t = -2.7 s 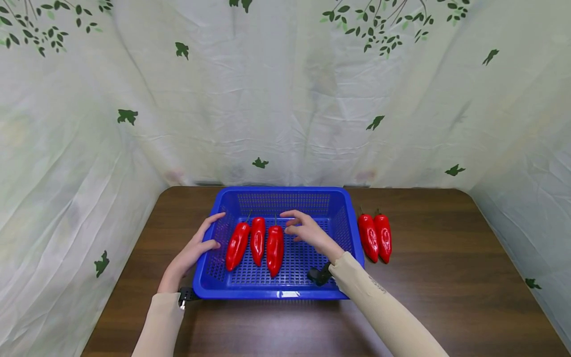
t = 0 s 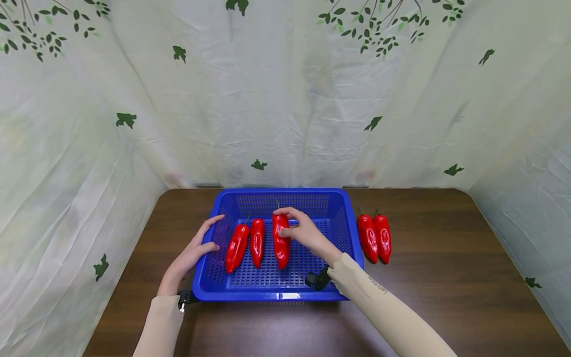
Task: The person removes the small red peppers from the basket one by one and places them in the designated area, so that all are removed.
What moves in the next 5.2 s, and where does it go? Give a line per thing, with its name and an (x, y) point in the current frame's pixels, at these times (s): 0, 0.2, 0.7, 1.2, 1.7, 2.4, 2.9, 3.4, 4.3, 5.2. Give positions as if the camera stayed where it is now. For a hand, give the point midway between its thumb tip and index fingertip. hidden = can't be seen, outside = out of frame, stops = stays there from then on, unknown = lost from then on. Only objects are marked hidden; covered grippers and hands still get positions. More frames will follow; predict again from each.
red pepper: (281, 240) (283, 239) (293, 234) (303, 231) (317, 229) (338, 226) (354, 226) (364, 226) (386, 230) (401, 233)
right hand: (268, 223) (270, 221) (280, 215) (292, 212) (306, 209) (328, 206) (344, 206) (355, 205) (377, 206) (392, 212)

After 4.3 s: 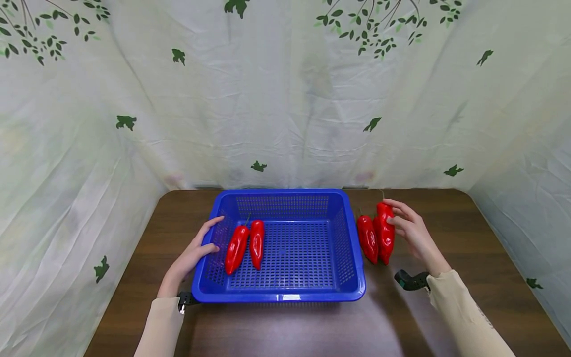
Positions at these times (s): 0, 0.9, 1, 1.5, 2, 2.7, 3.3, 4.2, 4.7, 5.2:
red pepper: (385, 231) (400, 234) (400, 235) (401, 238) (400, 241) stops
right hand: (376, 207) (391, 213) (392, 214) (393, 218) (389, 222) (390, 221) (392, 213) (355, 199) (333, 199) (311, 204)

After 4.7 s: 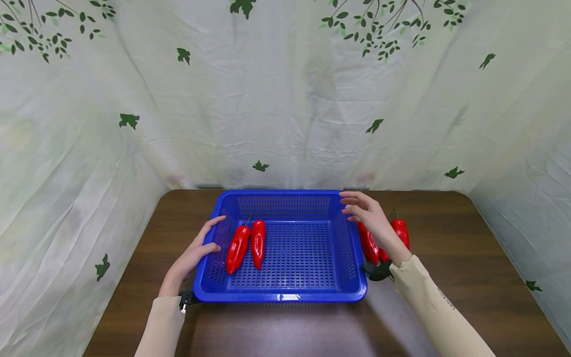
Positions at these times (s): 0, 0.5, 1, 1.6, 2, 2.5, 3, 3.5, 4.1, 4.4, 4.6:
right hand: (335, 200) (313, 204) (291, 209) (274, 216) (267, 220) (258, 224) (251, 230) (245, 234) (248, 232) (249, 230) (252, 229)

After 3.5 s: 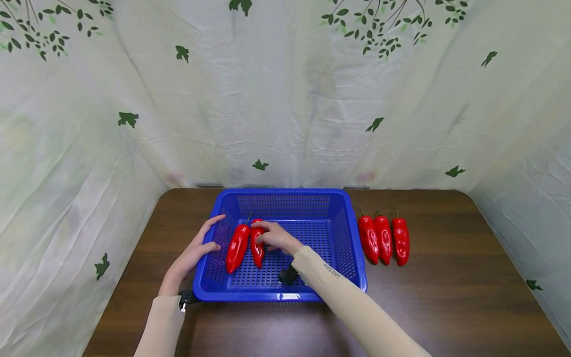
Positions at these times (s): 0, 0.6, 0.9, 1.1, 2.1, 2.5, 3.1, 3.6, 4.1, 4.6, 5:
red pepper: (257, 243) (260, 239) (261, 238) (264, 236) (285, 231) (293, 229) (304, 224) (317, 222) (329, 220) (344, 218) (356, 218)
right hand: (245, 233) (248, 231) (249, 230) (252, 228) (274, 221) (282, 219) (294, 213) (308, 210) (320, 208) (336, 205) (347, 205)

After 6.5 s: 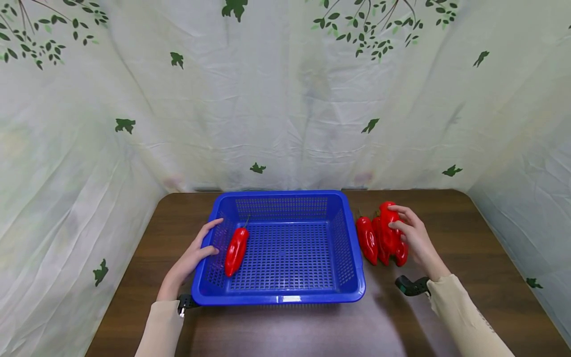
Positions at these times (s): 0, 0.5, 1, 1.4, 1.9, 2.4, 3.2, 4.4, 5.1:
red pepper: (390, 227) (400, 229) (411, 230) (416, 234) (416, 238) stops
right hand: (382, 213) (390, 214) (402, 215) (407, 218) (408, 224) (406, 225) (400, 212) (340, 202) (299, 208)

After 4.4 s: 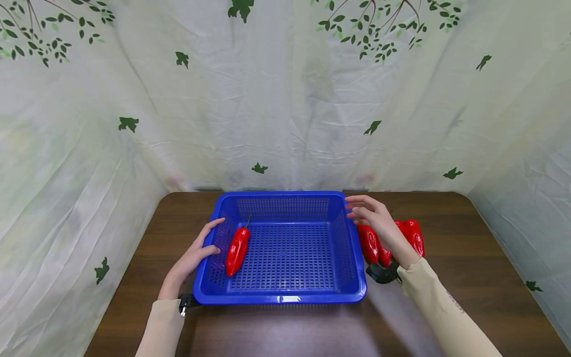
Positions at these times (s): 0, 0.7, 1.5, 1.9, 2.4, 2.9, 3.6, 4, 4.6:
right hand: (342, 203) (301, 209) (273, 217) (263, 221) (251, 230) (242, 236) (232, 242) stops

